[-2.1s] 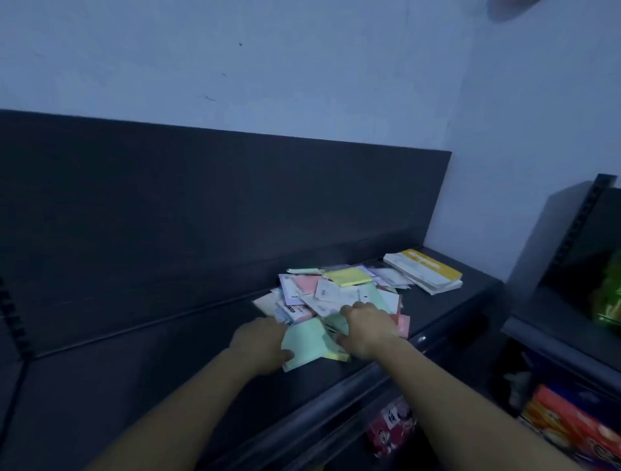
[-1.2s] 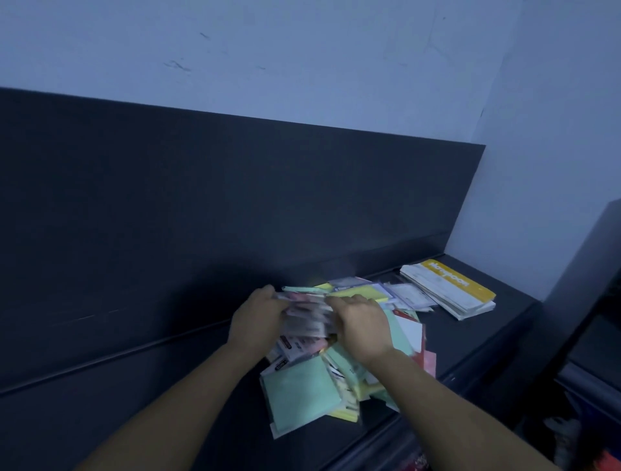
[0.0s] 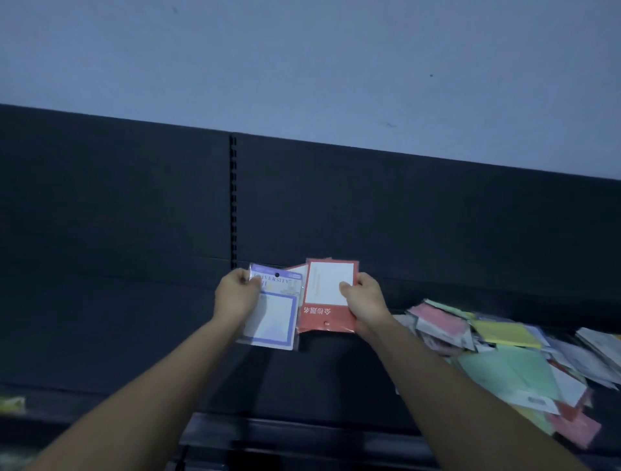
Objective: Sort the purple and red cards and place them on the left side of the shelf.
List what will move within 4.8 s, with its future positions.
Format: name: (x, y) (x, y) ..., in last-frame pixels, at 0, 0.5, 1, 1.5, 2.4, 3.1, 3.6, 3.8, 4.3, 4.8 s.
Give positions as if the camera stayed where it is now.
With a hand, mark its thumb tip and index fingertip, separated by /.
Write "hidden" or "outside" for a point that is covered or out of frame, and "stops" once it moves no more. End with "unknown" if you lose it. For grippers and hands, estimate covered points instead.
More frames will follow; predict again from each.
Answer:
purple-bordered card pack: (272, 307) (73, 317) outside outside outside outside outside outside outside outside
pair of red-bordered card packs: (328, 295) (194, 290) (49, 301) outside outside (21, 304) (39, 306) (43, 307) stops
left hand: (253, 277)/(256, 286) (59, 283)/(57, 294) outside outside outside outside outside outside outside outside
right hand: (342, 285)/(339, 281) (178, 285)/(167, 270) outside outside outside outside outside outside outside (10, 269)/(36, 256)

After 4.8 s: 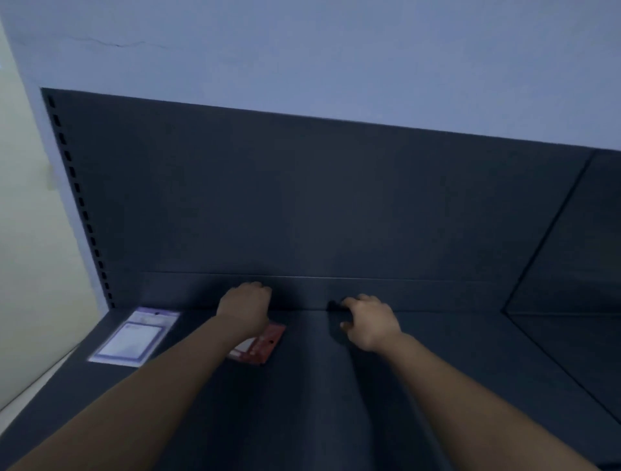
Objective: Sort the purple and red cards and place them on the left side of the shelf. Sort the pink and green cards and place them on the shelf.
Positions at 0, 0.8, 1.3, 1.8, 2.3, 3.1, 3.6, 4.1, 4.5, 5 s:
red-bordered card pack: hidden hidden hidden hidden hidden outside outside outside (588, 350) (486, 363)
pink sticky note pack: hidden outside outside outside outside outside outside (599, 296) (535, 314) (438, 328)
small green sticky note pack with barcode: hidden hidden hidden hidden hidden outside outside outside (608, 352) (521, 364)
left hand: (264, 309)/(262, 299) (534, 356)/(522, 340) outside outside outside outside outside outside (571, 355)/(565, 346) (477, 364)/(457, 355)
right hand: (341, 320)/(342, 298) outside outside outside outside outside outside outside (605, 336)/(611, 337) (513, 348)/(528, 350)

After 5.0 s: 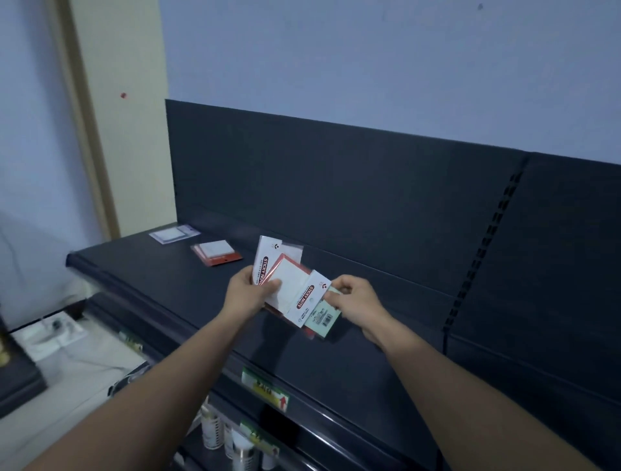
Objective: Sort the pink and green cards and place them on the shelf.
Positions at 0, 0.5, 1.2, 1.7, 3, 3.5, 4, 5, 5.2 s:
red-bordered card pack: (289, 289) (248, 272) (193, 249) (201, 253) stops
pink sticky note pack: (272, 255) (215, 248) (167, 220) (209, 233) (274, 276) (277, 278) (272, 277) stops
small green sticky note pack with barcode: (318, 304) (277, 275) (215, 253) (234, 252) (317, 293) (329, 299) (337, 300) stops
left hand: (278, 284)/(274, 276) (208, 259)/(214, 261) (156, 222)/(160, 222) (200, 234)/(205, 228) (267, 280)/(268, 282) (274, 283)/(277, 277) (310, 289)/(317, 283) outside/(616, 439) outside
right hand: (324, 294)/(325, 295) (283, 264)/(281, 264) (221, 244)/(218, 244) (241, 246)/(238, 245) (308, 295)/(313, 293) (324, 306)/(333, 294) (369, 323)/(384, 308) outside outside

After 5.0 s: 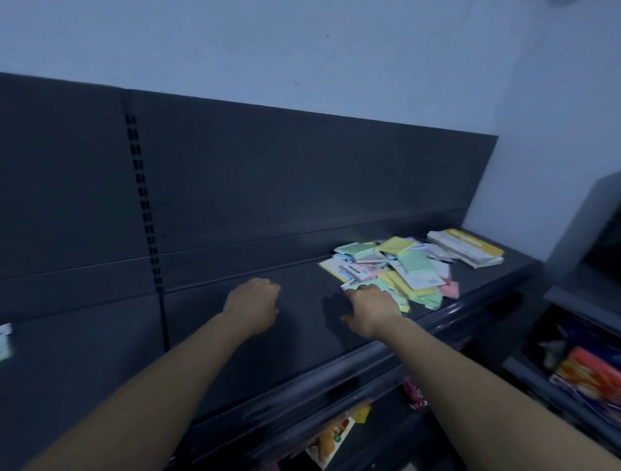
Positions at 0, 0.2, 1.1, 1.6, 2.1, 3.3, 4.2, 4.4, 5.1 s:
pink sticky note pack: hidden hidden (372, 270) (372, 248) (336, 239) (111, 317) outside outside outside
red-bordered card pack: hidden hidden hidden hidden (363, 232) (159, 274) outside outside outside
green sticky note pack with white header: (415, 260) (415, 260) (415, 260) (395, 249) (386, 242) (184, 305) outside outside outside
left hand: (278, 304)/(274, 293) (319, 299)/(314, 285) (377, 275)/(361, 264) (358, 249)/(363, 244) (326, 240)/(329, 239) (96, 325)/(100, 322) outside outside outside
right hand: (341, 314)/(346, 294) (378, 308)/(379, 291) (396, 268)/(407, 260) (416, 255)/(407, 251) (406, 243)/(396, 238) (192, 284)/(189, 285) (18, 331)/(1, 332) (7, 339)/outside outside

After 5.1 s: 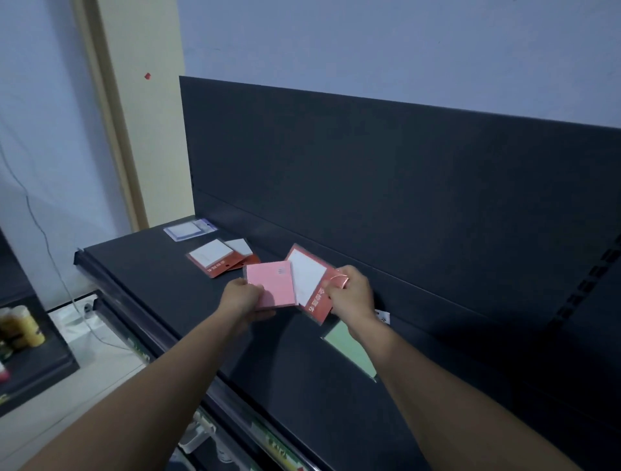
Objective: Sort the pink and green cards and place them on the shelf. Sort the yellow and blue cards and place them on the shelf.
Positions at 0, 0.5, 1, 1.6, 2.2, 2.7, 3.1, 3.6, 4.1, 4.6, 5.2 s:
pink sticky note pack: (270, 285) (262, 302) stops
red-bordered card pack: (312, 282) (269, 250) (207, 257) (203, 265) stops
left hand: (258, 290)/(259, 283) (248, 281)/(247, 271) (189, 258)/(185, 253) (197, 253)/(197, 239) (314, 294)/(318, 280) (493, 429)/(493, 396) outside outside outside outside outside
right hand: (326, 284)/(329, 280) (283, 255)/(285, 250) (228, 263)/(223, 251) (238, 266)/(247, 257) (374, 330)/(386, 312) outside outside outside outside outside outside

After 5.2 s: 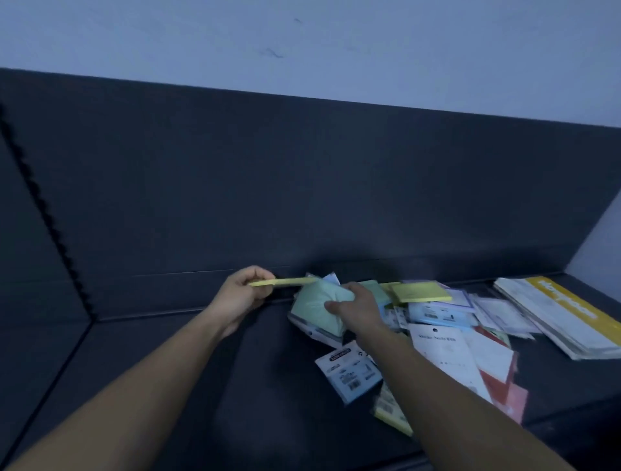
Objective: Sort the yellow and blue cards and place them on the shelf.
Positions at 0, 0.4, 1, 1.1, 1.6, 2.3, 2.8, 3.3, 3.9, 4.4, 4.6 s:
large green sticky note pack: (318, 307) (255, 304) (43, 364) outside outside outside outside stops
blue sticky note pack: (330, 280) (248, 268) outside outside outside outside outside outside outside stops
yellow sticky note pack: (282, 282) (220, 299) outside outside outside outside outside outside outside (108, 342) (122, 349)
left hand: (268, 293)/(273, 286) (206, 317)/(201, 308) outside outside outside outside outside outside outside (3, 365)/(19, 337) (11, 373)/(26, 350)
right hand: (325, 303)/(333, 294) (248, 303)/(251, 281) (17, 353)/(20, 344) outside outside outside outside outside (31, 345)/(43, 328) (102, 321)/(119, 301) (112, 333)/(135, 312)

